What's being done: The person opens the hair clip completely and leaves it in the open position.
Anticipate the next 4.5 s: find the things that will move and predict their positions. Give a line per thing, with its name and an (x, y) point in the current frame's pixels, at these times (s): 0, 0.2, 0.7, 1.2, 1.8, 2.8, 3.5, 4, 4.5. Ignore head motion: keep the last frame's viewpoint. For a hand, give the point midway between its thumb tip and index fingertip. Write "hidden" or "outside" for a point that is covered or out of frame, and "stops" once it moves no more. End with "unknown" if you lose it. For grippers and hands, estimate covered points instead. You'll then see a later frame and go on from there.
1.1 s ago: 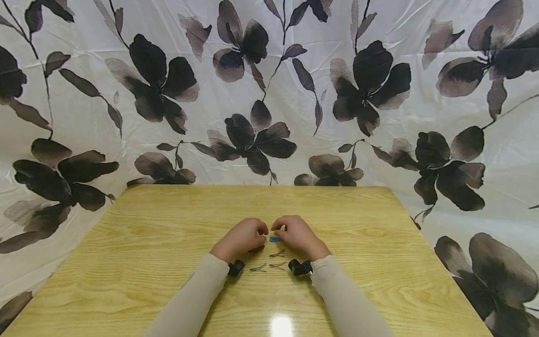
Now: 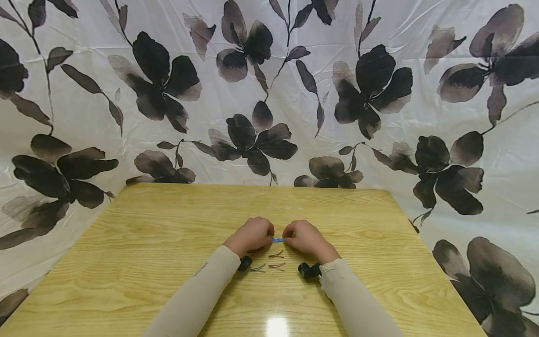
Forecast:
blue hair clip: (277, 241) (277, 241) (277, 240) (277, 237) (274, 229) (270, 231) stops
right hand: (276, 238) (275, 239) (275, 239) (274, 237) (271, 230) stops

